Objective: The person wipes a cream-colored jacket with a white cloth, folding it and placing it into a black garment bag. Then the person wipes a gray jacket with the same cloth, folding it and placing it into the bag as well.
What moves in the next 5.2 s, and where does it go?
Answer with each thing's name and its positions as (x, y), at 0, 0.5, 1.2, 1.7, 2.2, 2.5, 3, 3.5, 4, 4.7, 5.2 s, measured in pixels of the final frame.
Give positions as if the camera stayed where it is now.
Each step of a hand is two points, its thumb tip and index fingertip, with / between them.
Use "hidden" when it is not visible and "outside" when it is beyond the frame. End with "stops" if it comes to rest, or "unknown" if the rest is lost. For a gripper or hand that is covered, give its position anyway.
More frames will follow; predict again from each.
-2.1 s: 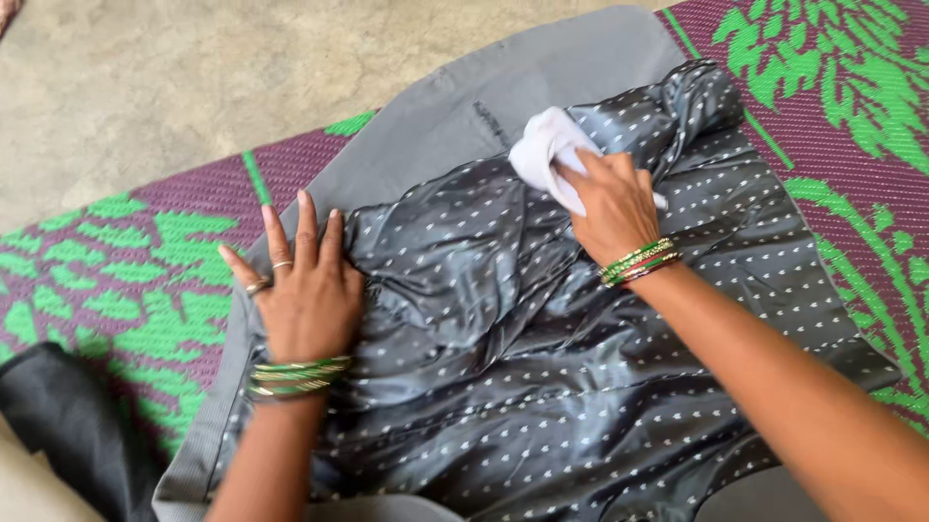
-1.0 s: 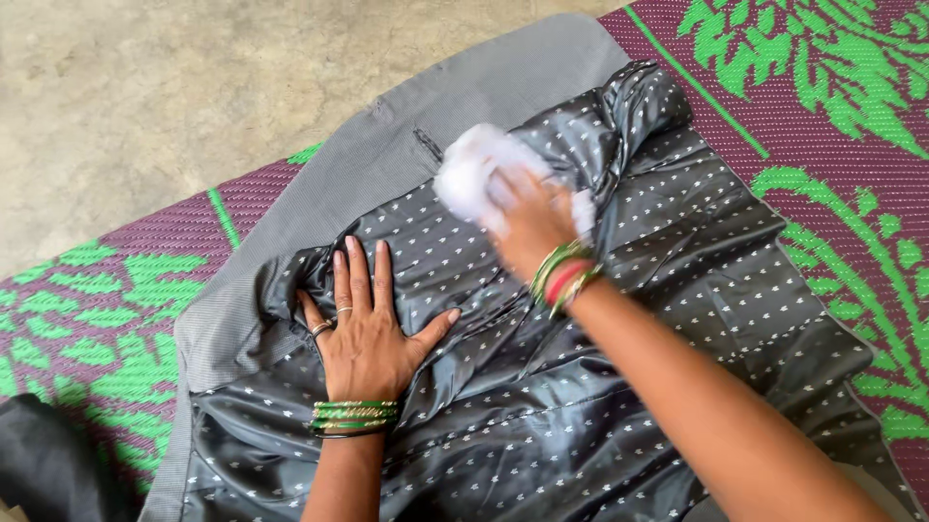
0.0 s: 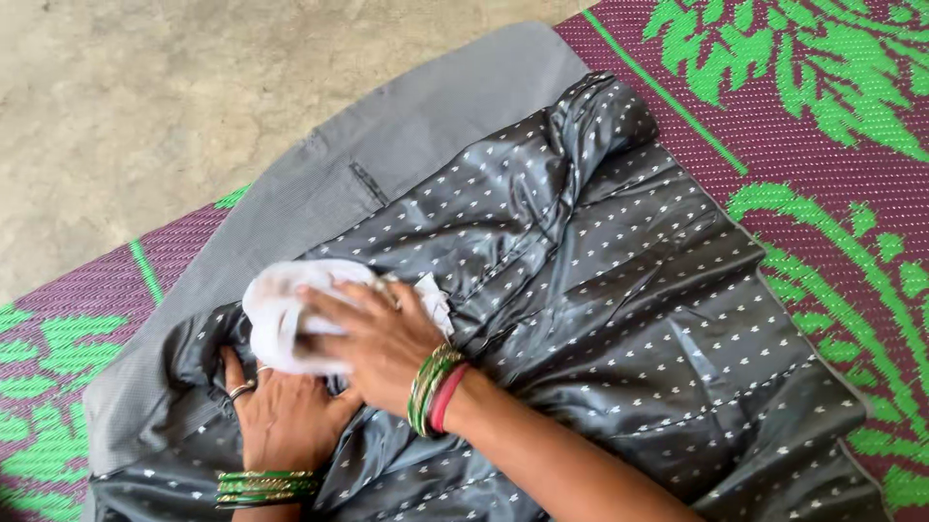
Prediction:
white cloth: (319, 315) (346, 281) (428, 143) (374, 249) (396, 272) (396, 272) (418, 270) (400, 253) (472, 243) (579, 157) (543, 149)
gray jacket with dotted lining: (464, 341) (464, 341) (466, 325) (472, 321) (470, 319) (474, 317) (471, 324) (486, 305) stops
left hand: (381, 377)/(318, 299) (385, 361)/(308, 288) (347, 240)/(325, 252) (497, 159)/(458, 137) (495, 192)/(501, 147) (480, 203)/(500, 135) (492, 278)/(471, 194) (348, 224)/(342, 176) (402, 232)/(391, 182) (418, 234)/(419, 211) (471, 246)/(437, 198)
right hand: (365, 335)/(315, 319) (380, 299)/(324, 296) (451, 213)/(439, 165) (372, 297)/(355, 272) (553, 163)/(561, 135) (543, 164)/(544, 186) (639, 147)/(641, 127) (373, 294)/(347, 237) (529, 217)/(483, 193) (545, 198)/(528, 155) (542, 189)/(511, 152)

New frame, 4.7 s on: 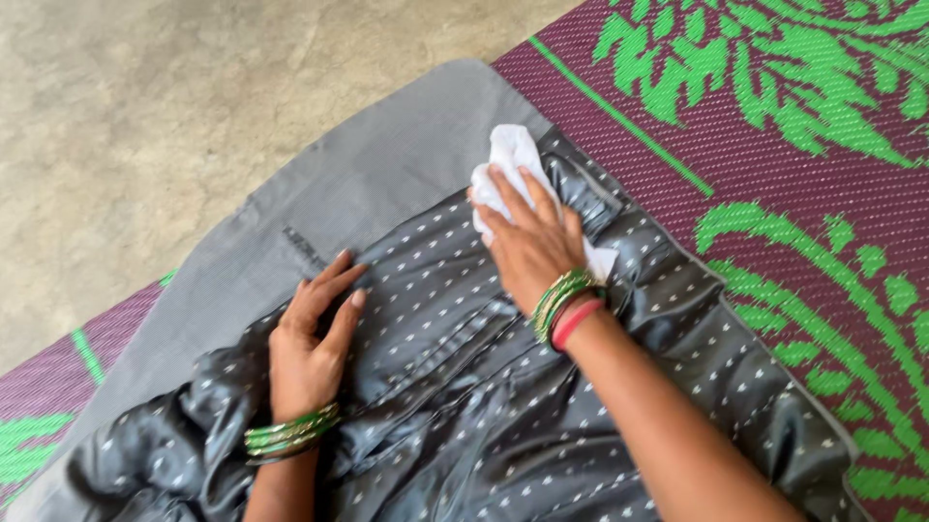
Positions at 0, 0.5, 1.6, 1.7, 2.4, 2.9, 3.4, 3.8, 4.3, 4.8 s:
white cloth: (520, 191) (482, 186) (511, 159) (555, 136) (433, 187) (497, 152) (497, 153) (517, 154) (502, 158) (469, 174)
left hand: (352, 292)/(354, 264) (418, 293)/(377, 245) (456, 281)/(420, 226) (458, 280)/(422, 225) (454, 289)/(424, 232) (456, 286)/(419, 231) (456, 281)/(418, 223) (454, 279)/(390, 222) (448, 284)/(360, 235) (450, 285)/(361, 234)
right hand: (490, 236)/(468, 193) (486, 227)/(448, 192) (520, 218)/(483, 170) (545, 201)/(526, 133) (471, 248)/(429, 189) (499, 221)/(468, 158) (498, 217)/(468, 157) (525, 208)/(489, 158) (514, 212)/(479, 163) (491, 227)/(444, 183)

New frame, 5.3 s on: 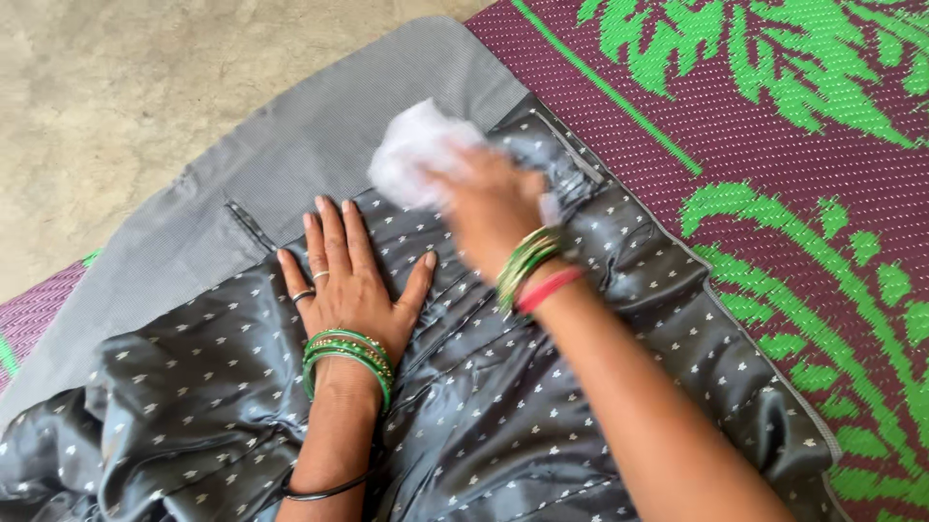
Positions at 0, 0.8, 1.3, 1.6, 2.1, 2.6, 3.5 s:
white cloth: (430, 160) (400, 126) (462, 143) (480, 200) (382, 95) (305, 360) (393, 313)
gray jacket with dotted lining: (417, 351) (417, 351) (417, 351) (388, 416) (334, 451) (309, 475) (309, 475)
left hand: (430, 260)/(338, 205) (277, 326)/(217, 260) (264, 371)/(198, 314) (222, 373)/(152, 325) (136, 302)/(66, 260) (294, 429)/(227, 346) (302, 415)/(216, 366)
right hand: (457, 210)/(405, 171) (417, 197)/(395, 141) (481, 204)/(463, 156) (482, 200)/(473, 152) (374, 95)/outside (352, 391)/(286, 387) (444, 333)/(379, 341)

